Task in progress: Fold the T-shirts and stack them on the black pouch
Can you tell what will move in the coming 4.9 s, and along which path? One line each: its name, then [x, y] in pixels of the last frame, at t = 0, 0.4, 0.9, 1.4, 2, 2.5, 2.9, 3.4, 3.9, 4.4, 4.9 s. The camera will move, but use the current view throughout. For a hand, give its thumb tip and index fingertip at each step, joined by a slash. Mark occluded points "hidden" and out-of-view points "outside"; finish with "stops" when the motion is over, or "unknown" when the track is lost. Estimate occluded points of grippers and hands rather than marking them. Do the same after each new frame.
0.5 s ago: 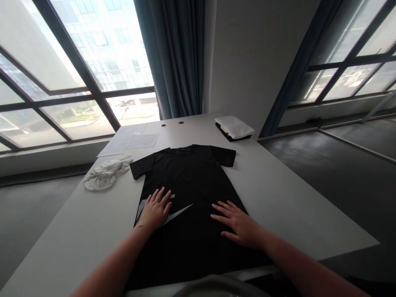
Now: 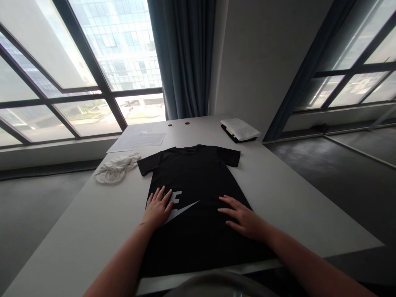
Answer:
left hand: [172, 201]/[172, 190] [172, 202]/[172, 190] [173, 204]/[173, 190] [149, 184]/[147, 176] [147, 170]/[145, 167] [145, 168]/[144, 163] [146, 166]/[144, 158] [161, 171]/[162, 160] [159, 176]/[156, 166] [155, 173]/[156, 166] [153, 173]/[156, 171]
right hand: [226, 222]/[217, 209] [200, 190]/[198, 176] [207, 187]/[205, 176] [207, 187]/[205, 176] [172, 184]/[168, 176] [158, 180]/[156, 172] [157, 182]/[152, 177] [174, 160]/[171, 156] [164, 172]/[164, 167] [167, 166]/[166, 164] [165, 167]/[165, 164]

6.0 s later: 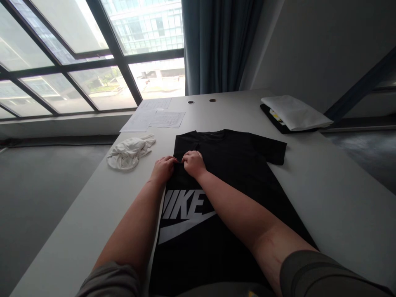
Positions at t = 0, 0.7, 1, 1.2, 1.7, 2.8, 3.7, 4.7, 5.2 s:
left hand: [171, 166]/[178, 163] [176, 164]/[179, 154] [177, 167]/[178, 156] [176, 166]/[176, 156] [181, 190]/[179, 175] [166, 209]/[168, 193] [180, 176]/[174, 164] [266, 171]/[259, 160] [269, 175]/[269, 169]
right hand: [185, 160]/[182, 164] [183, 160]/[189, 149] [181, 158]/[188, 149] [180, 158]/[188, 148] [180, 159]/[187, 148] [190, 166]/[187, 155] [273, 158]/[270, 152] [274, 151]/[270, 145] [273, 147]/[262, 139]

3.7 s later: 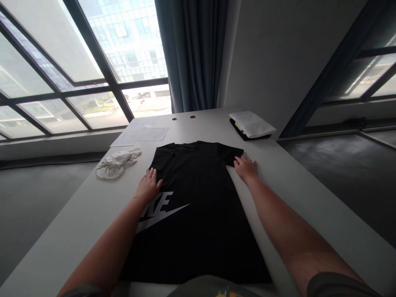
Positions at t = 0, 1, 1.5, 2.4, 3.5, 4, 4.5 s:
black Nike T-shirt: [191, 203] [190, 199] [191, 198] [190, 198] [189, 198] stops
left hand: [160, 180]/[155, 171] [228, 171]/[224, 162] [230, 173]/[231, 169] [188, 174]/[187, 165] unknown
right hand: [236, 161]/[236, 156] [236, 155]/[234, 150] [229, 151]/[223, 146] [205, 163]/[202, 157] [220, 168]/[216, 161] [214, 173]/[212, 163] unknown

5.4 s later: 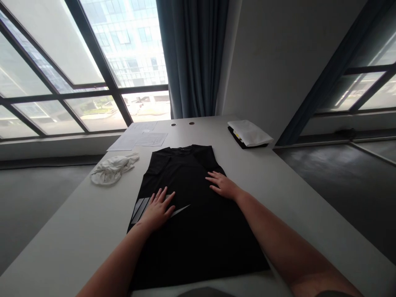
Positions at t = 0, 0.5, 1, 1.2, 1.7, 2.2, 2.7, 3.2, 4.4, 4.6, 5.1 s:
black Nike T-shirt: [188, 205] [187, 205] [187, 204] [186, 204] [186, 204] [186, 204] [185, 206] [183, 207] [171, 201] [181, 202] [186, 200]
left hand: [173, 205]/[175, 192] [143, 233]/[147, 217] [138, 228]/[139, 215] [129, 227]/[128, 221] [128, 226]/[128, 224] [128, 224]/[128, 224] [115, 258]/[116, 242] [126, 233]/[126, 236] [116, 249]/[124, 237] [113, 248]/[125, 236] [156, 244]/[161, 227]
right hand: [211, 187]/[205, 178] [218, 189]/[211, 179] [222, 196]/[217, 186] [222, 196]/[218, 186] [221, 196]/[217, 186] [221, 196]/[217, 186] [205, 183]/[202, 181] [152, 166]/[154, 165] unknown

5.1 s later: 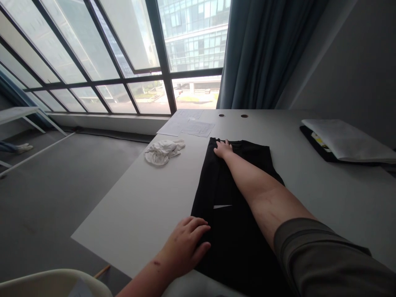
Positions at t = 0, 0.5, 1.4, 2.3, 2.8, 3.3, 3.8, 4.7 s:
black Nike T-shirt: [235, 205] [237, 205] [239, 205] [241, 206] [236, 205] [233, 206] [226, 202] [235, 205]
left hand: [207, 244]/[212, 228] [208, 246]/[213, 220] [207, 216]/[205, 197] outside [291, 291]/[298, 289] [245, 280]/[258, 286] [236, 284]/[241, 275] [307, 275]/[295, 264]
right hand: [215, 149]/[217, 142] [215, 146]/[220, 142] [271, 156]/[269, 151] [272, 152]/[266, 148] [271, 151]/[265, 148] unknown

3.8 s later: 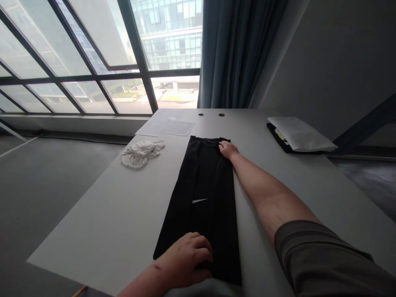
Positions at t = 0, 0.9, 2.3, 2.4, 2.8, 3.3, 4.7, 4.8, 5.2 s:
black Nike T-shirt: [204, 198] [212, 199] [214, 199] [214, 199] [211, 199] [206, 200] [209, 193] stops
left hand: [209, 273]/[214, 264] [266, 252]/[258, 245] [275, 261]/[280, 257] [274, 262]/[279, 257] [259, 260]/[264, 255] [214, 249]/[218, 242] [197, 209]/[199, 193] [197, 209]/[198, 194] [188, 221]/[190, 205]
right hand: [219, 145]/[219, 142] [246, 147]/[246, 145] [240, 151]/[238, 144] [241, 150]/[238, 143] [237, 144]/[235, 141] [216, 145]/[217, 142] [230, 268]/[222, 249] [232, 268]/[226, 254] [239, 261]/[233, 254]

